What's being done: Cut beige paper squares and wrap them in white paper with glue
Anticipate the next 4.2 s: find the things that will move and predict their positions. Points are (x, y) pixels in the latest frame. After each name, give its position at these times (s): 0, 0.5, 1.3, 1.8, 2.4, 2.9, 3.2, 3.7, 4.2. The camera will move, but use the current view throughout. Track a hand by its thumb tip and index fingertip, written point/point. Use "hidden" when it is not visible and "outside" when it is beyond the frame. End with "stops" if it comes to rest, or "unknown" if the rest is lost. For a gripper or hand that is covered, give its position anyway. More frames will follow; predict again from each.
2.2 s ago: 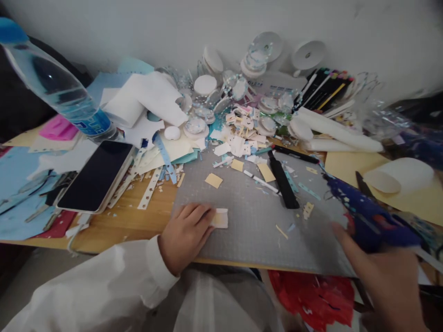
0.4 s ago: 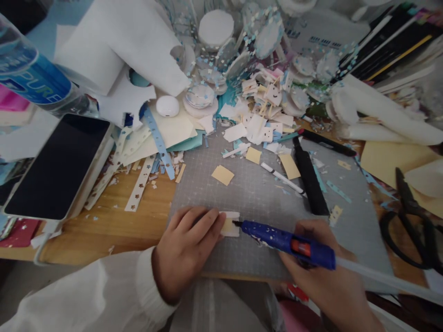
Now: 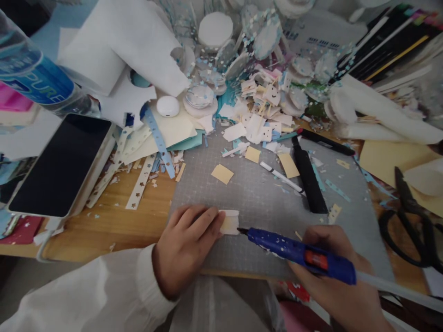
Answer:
blue hot glue gun: (301, 254) (288, 251) (373, 211) (353, 204) stops
small white paper piece: (230, 223) (230, 223) (227, 224) (255, 271) (260, 218) (250, 213) (252, 217) (255, 221) (252, 209)
beige paper square: (227, 223) (227, 223) (226, 225) (251, 272) (259, 219) (250, 215) (251, 218) (253, 218) (252, 210)
left hand: (219, 229)/(225, 216) (219, 229)/(226, 216) (219, 231)/(225, 217) (225, 284)/(245, 270) (252, 236)/(254, 211) (238, 231)/(246, 214) (234, 233)/(250, 217) (241, 233)/(253, 220) (245, 227)/(251, 210)
right hand: (293, 247)/(305, 244) (289, 248)/(298, 243) (349, 218)/(379, 219) (430, 324)/(412, 319) (278, 196)/(252, 203) (267, 200)/(244, 200) (255, 207)/(246, 206) (257, 200)/(256, 210) (262, 201)/(249, 229)

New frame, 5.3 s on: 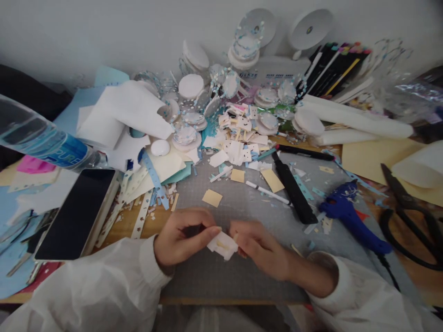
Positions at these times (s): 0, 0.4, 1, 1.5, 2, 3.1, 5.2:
small white paper piece: (223, 245) (221, 229) (221, 221) (223, 226) (219, 219) (199, 182) (199, 182)
beige paper square: (213, 198) (213, 198) (213, 198) (213, 198) (213, 198) (215, 200) (240, 244)
large torn white paper sheet: (138, 108) (138, 108) (138, 108) (138, 108) (138, 108) (138, 108) (194, 252)
left hand: (220, 230)/(217, 240) (216, 222)/(219, 226) (218, 230)/(220, 212) (221, 243)/(221, 215) (218, 231)/(218, 206) (219, 210)/(223, 201) (185, 262)/(186, 237)
right hand: (231, 238)/(243, 254) (230, 224)/(232, 228) (235, 227)/(233, 229) (229, 237)/(230, 213) (229, 242)/(230, 211) (240, 267)/(247, 275) (251, 245)/(251, 238)

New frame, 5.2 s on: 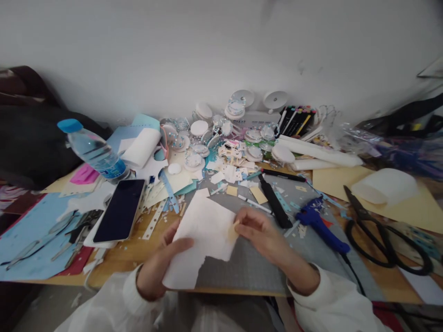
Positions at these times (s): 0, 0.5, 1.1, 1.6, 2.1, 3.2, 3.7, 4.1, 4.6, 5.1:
beige paper square: (232, 233) (227, 231) (260, 243) (284, 250) (285, 250) (218, 233) (217, 231) (218, 228) stops
large torn white paper sheet: (199, 236) (215, 261) (232, 241) (227, 238) (212, 243) (221, 260) (220, 254) (220, 252) stops
right hand: (236, 225)/(239, 227) (229, 227)/(227, 228) (264, 242)/(264, 244) (291, 251)/(291, 248) (289, 251)/(290, 241) (217, 230)/(221, 229) (220, 227)/(216, 224) (223, 230)/(221, 226) (234, 207)/(232, 208) (234, 210)/(227, 210)

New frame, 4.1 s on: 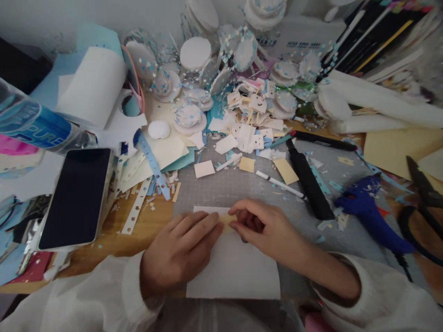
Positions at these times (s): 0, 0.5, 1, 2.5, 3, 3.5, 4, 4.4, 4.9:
large torn white paper sheet: (232, 261) (231, 256) (231, 255) (233, 265) (234, 267) (234, 264) (241, 257) (245, 254) (253, 262)
left hand: (208, 236)/(223, 227) (209, 238)/(223, 230) (210, 238)/(223, 228) (214, 249)/(227, 232) (217, 256)/(227, 237) (204, 236)/(211, 208) (231, 221)/(224, 218) (227, 226)/(221, 223) (231, 233)/(228, 234)
right hand: (233, 223)/(230, 219) (254, 196)/(249, 196) (249, 197)/(240, 195) (230, 220)/(229, 221) (227, 220)/(232, 222) (236, 218)/(240, 221) (234, 217)/(236, 215) (232, 215)/(252, 215) (237, 224)/(245, 223)

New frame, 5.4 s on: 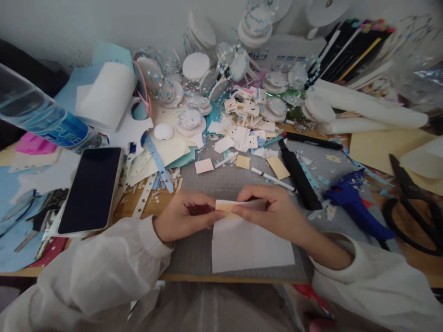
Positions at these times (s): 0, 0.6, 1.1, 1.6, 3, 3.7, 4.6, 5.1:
beige paper square: (226, 209) (229, 208) (222, 202) (223, 207) (225, 202) (230, 202) hidden hidden
left hand: (224, 217)/(225, 219) (226, 211)/(220, 214) (219, 215)/(219, 214) (221, 224)/(227, 215) (220, 219)/(228, 211) (226, 220)/(232, 211) (234, 222)/(242, 201) (240, 220)/(243, 198)
right hand: (233, 207)/(237, 211) (234, 205)/(234, 205) (229, 201)/(229, 200) (234, 202)/(230, 192) (233, 198)/(229, 194) (249, 195)/(245, 193) (249, 194)/(244, 188) (248, 195)/(249, 195)

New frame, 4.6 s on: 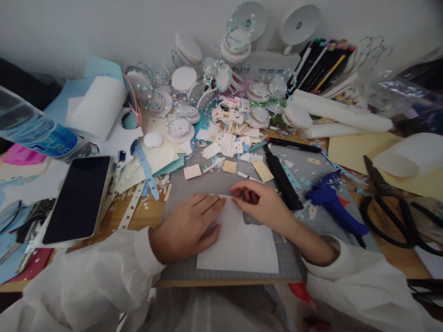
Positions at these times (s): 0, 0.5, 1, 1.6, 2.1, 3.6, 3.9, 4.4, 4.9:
large torn white paper sheet: (235, 240) (236, 241) (236, 240) (236, 240) (235, 240) (230, 244) (234, 242) (238, 250) (234, 246)
left hand: (220, 226)/(228, 205) (226, 224)/(230, 202) (227, 228)/(227, 203) (221, 229)/(229, 203) (220, 231)/(231, 202) (220, 230)/(229, 202) (221, 230)/(227, 205) (223, 240)/(231, 221) (240, 289)/(245, 263)
right hand: (236, 198)/(231, 192) (234, 199)/(235, 199) (235, 198)/(235, 200) (237, 201)/(238, 203) (236, 201)/(238, 204) (240, 246)/(242, 243) (241, 204)/(234, 207) (242, 232)/(238, 241) (245, 215)/(221, 214)

